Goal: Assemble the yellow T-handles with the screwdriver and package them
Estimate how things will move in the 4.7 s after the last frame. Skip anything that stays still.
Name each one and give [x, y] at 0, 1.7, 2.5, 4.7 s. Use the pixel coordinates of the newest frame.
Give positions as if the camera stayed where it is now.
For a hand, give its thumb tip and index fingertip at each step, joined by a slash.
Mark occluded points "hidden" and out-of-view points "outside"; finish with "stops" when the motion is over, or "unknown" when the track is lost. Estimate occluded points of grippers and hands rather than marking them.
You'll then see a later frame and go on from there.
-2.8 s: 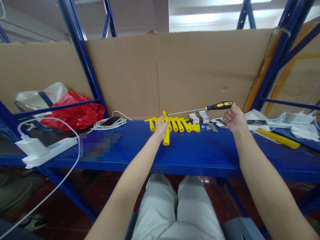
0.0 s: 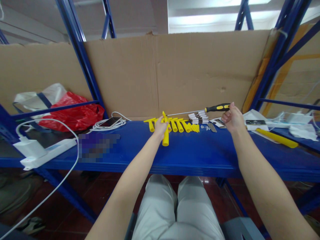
black and yellow screwdriver: [205, 110] [203, 126] [202, 133] [201, 134]
yellow T-handle scraper: [166, 131] [167, 133] [168, 136] [167, 139]
left hand: [169, 121]/[163, 115] [169, 128]/[166, 120] [169, 130]/[167, 122] [180, 131]/[181, 134]
right hand: [230, 99]/[232, 111] [219, 118]/[220, 120] [212, 126]/[216, 134] unknown

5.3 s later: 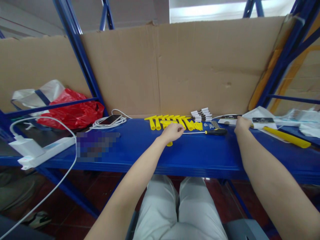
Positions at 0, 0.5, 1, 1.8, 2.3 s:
black and white packaging sleeve: hidden [221, 108] [181, 118] [179, 120] [183, 114]

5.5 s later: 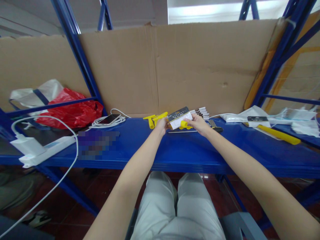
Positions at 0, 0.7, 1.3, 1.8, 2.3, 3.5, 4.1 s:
yellow T-handle scraper: [183, 124] [185, 133] [186, 135] [195, 134] [195, 135] [189, 128] [196, 123]
black and white packaging sleeve: [180, 118] [179, 119] [181, 116] [182, 118] [182, 121] [176, 117] [183, 109]
left hand: [171, 114]/[171, 115] [176, 116]/[176, 115] [173, 115]/[175, 116] [177, 119]/[177, 119] [176, 122]/[174, 117] [167, 116]/[168, 112] [170, 113]/[169, 109]
right hand: [181, 120]/[185, 118] [181, 120]/[183, 119] [185, 118]/[186, 117] [187, 119]/[191, 115] [187, 121]/[187, 118] [184, 128]/[176, 123] [191, 121]/[182, 115]

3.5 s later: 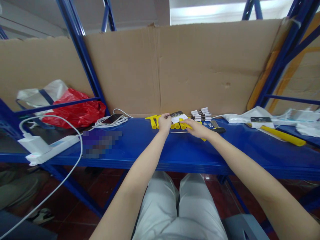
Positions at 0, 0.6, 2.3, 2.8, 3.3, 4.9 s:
yellow T-handle scraper: [191, 129] [198, 124] hidden hidden [274, 132] [279, 135]
black and white packaging sleeve: [178, 117] [186, 109] hidden hidden [257, 122] [256, 123]
left hand: [169, 116]/[170, 112] [172, 113]/[171, 110] [178, 118]/[180, 118] [178, 118]/[181, 119] [178, 119]/[180, 120] [177, 129]/[176, 123]
right hand: [187, 128]/[178, 123] [194, 121]/[185, 115] unknown

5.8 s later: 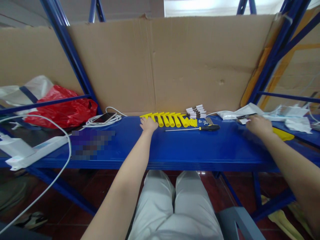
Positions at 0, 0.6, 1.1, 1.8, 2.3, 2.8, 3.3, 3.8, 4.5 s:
yellow T-handle scraper: [146, 120] [145, 119] [153, 116] [167, 109] [186, 118] [188, 119] [185, 123] [173, 128] [171, 128]
right hand: [247, 119]/[246, 119] [216, 106]/[213, 105] [212, 115]/[209, 114] [205, 117]/[202, 115] [199, 109]/[197, 114] [198, 112]/[198, 111] [195, 115]/[196, 115] [186, 122]/[184, 121] [216, 122]/[216, 123]

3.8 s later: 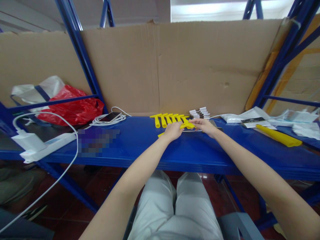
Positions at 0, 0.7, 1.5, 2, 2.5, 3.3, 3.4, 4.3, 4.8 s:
metal scraper blade: hidden [213, 124] [213, 124] [213, 124] [213, 124] [213, 124] [214, 124] [203, 115] [188, 123]
right hand: [189, 124]/[187, 123] [219, 125]/[220, 126] [212, 127]/[218, 128] [214, 127]/[218, 128] unknown

